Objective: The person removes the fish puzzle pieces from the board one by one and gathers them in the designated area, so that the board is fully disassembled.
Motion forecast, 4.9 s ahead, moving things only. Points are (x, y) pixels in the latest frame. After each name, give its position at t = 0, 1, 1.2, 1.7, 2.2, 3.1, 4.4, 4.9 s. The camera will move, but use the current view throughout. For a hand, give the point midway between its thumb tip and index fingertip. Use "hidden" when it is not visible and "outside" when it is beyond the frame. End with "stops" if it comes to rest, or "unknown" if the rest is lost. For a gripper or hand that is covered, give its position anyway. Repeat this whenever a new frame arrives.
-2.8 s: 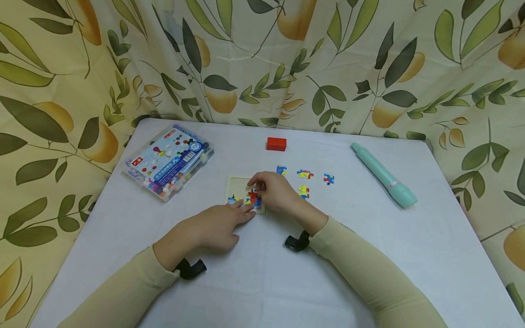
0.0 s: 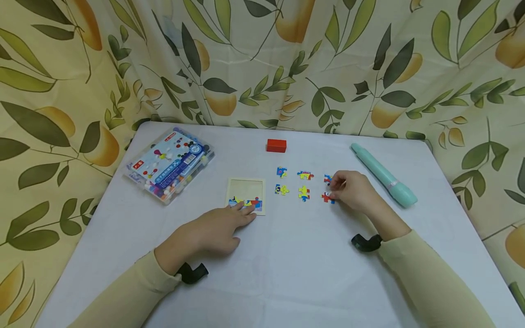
light blue corner puzzle piece: (232, 202) (232, 202) (232, 202) (234, 203) (234, 205) (234, 204) (237, 202) (247, 204)
left hand: (258, 226) (245, 193) stops
right hand: (338, 191) (276, 186) (254, 193) (244, 202) (243, 205) (244, 203) (246, 199) (260, 200)

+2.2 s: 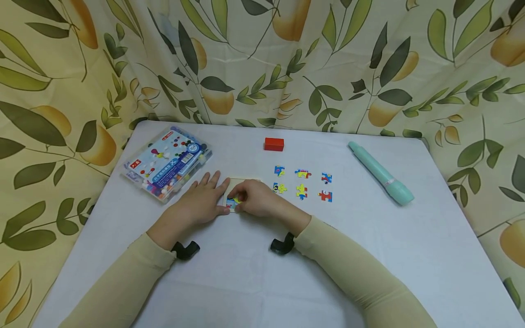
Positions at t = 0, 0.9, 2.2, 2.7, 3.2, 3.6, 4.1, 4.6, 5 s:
light blue corner puzzle piece: (232, 203) (232, 203) (234, 201) (245, 203) (278, 209) stops
right hand: (241, 204) (242, 201) (244, 197) (257, 198) (289, 205) (287, 204) (286, 205) (273, 197) (252, 197)

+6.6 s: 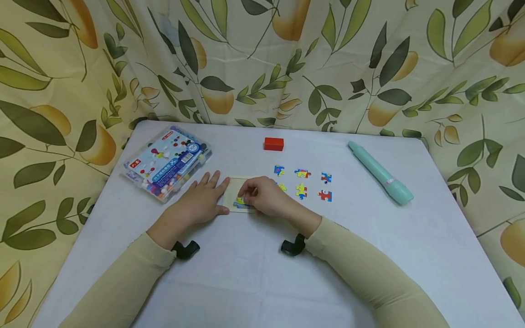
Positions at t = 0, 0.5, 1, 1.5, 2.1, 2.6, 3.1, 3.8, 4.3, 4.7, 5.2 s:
yellow and blue edge puzzle piece: (241, 202) (253, 201) (279, 202) (295, 209) (299, 211) stops
right hand: (251, 198) (264, 196) (290, 199) (305, 205) (309, 207) (306, 205) (277, 200) (259, 203) stops

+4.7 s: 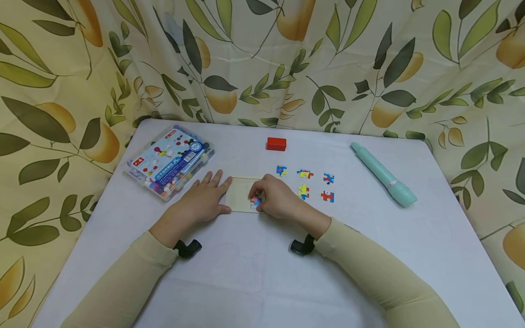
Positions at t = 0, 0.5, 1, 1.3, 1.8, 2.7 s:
red and blue corner puzzle piece: (256, 202) (255, 201) (266, 200) (293, 204) (324, 215) hidden
right hand: (263, 205) (263, 201) (276, 197) (303, 201) (333, 211) unknown

